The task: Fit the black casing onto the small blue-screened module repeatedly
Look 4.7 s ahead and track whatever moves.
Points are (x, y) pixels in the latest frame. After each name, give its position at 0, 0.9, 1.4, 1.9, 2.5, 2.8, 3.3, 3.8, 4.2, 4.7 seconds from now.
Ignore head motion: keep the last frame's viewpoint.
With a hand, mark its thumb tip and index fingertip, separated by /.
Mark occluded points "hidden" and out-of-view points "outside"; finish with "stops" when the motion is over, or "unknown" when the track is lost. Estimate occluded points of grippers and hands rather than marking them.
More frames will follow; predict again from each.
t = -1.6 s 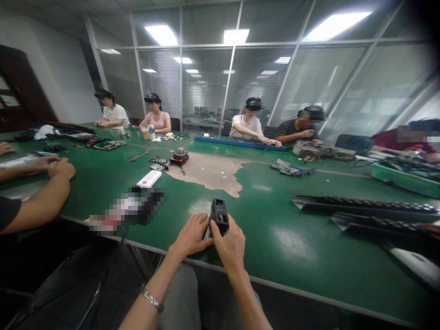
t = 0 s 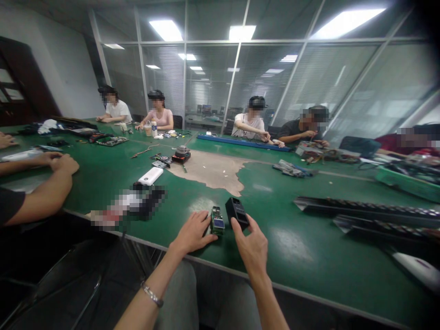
black plastic casing: (237, 214) (218, 221) (218, 221) (231, 210) (240, 225) (240, 226) (240, 225) (222, 213) (218, 217) (218, 221)
right hand: (235, 221)/(243, 215) (215, 229)/(226, 220) (213, 226)/(226, 220) (226, 218)/(236, 214) (235, 232)/(249, 227) (234, 233)/(255, 225) (237, 231)/(247, 227) (221, 215)/(228, 214) (217, 223)/(224, 218) (213, 229)/(228, 221)

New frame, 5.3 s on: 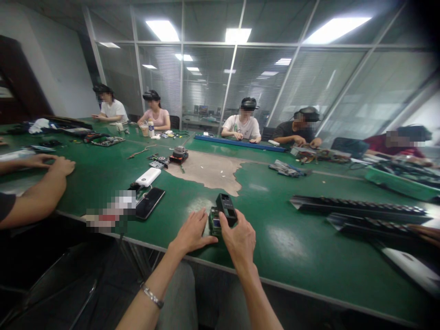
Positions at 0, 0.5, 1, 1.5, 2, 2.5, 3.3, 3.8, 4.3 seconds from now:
black plastic casing: (226, 209) (240, 223) (241, 225) (230, 210) (217, 218) (217, 220) (247, 221) (246, 226) (244, 224)
right hand: (225, 215)/(234, 211) (238, 228)/(248, 224) (236, 232)/(256, 225) (229, 217)/(236, 215) (216, 223)/(223, 221) (214, 227)/(229, 220) (245, 225)/(254, 223) (241, 232)/(261, 224) (242, 229)/(251, 225)

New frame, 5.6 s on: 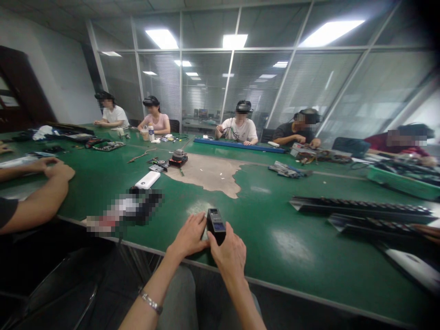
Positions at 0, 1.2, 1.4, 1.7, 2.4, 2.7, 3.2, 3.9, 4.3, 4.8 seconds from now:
black plastic casing: (216, 225) (246, 223) (246, 228) (247, 228) (222, 216) (217, 220) (217, 226) (225, 212) (251, 225) (247, 229)
left hand: (211, 242)/(211, 217) (217, 244)/(211, 217) (217, 243)/(212, 217) (218, 244)/(213, 217) (216, 244)/(212, 219) (215, 242)/(211, 218) (213, 246)/(212, 218) (219, 249)/(211, 218) (220, 247)/(210, 217) unknown
right hand: (214, 233)/(227, 224) (243, 229)/(254, 226) (243, 233)/(253, 230) (242, 235)/(262, 229) (223, 219)/(229, 216) (216, 225)/(224, 221) (215, 234)/(225, 228) (225, 219)/(234, 215) (250, 230)/(259, 227) (244, 235)/(259, 229)

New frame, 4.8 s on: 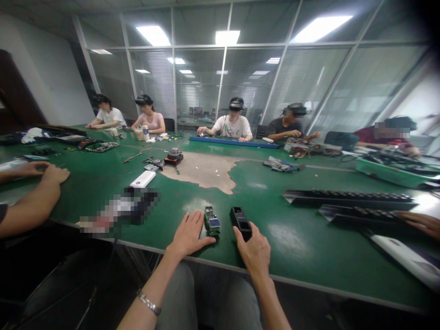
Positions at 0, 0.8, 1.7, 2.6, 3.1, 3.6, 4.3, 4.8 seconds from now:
black plastic casing: (241, 223) (219, 210) (212, 222) (241, 218) (241, 223) (235, 217) (212, 218) (212, 222)
right hand: (237, 228)/(252, 223) (219, 213)/(225, 212) (210, 229)/(221, 221) (239, 223)/(248, 221) (238, 229)/(254, 223) (234, 222)/(242, 218) (211, 222)/(218, 218) (210, 228)/(223, 221)

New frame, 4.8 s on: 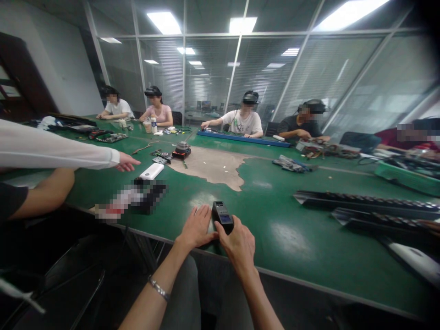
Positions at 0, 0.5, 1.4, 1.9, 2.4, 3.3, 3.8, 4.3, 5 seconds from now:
black plastic casing: (223, 217) (225, 207) (248, 219) (247, 218) (242, 208) (223, 217) (226, 211) (250, 214) (249, 217)
right hand: (221, 223)/(233, 217) (226, 211)/(234, 209) (246, 225)/(260, 219) (260, 227)/(269, 225) (243, 214)/(259, 207) (221, 222)/(240, 211) (224, 216)/(243, 204) (248, 219)/(272, 212) (245, 222)/(269, 214)

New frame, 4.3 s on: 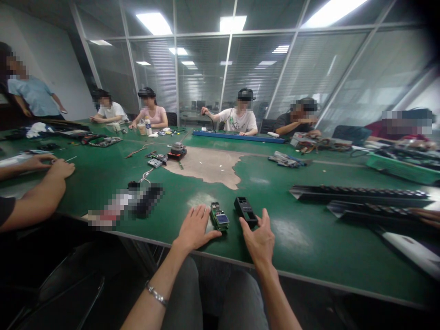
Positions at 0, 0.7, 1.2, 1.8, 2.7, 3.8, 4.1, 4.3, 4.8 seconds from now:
black plastic casing: (245, 213) (245, 216) (232, 206) (220, 213) (225, 203) (247, 217) (246, 217) (245, 215) (222, 211)
right hand: (244, 218)/(267, 209) (241, 221)/(265, 211) (233, 210)/(255, 201) (220, 218)/(239, 203) (225, 211)/(248, 198) (242, 223)/(268, 213) (243, 222)/(266, 212) (244, 219)/(267, 209) (221, 213)/(241, 200)

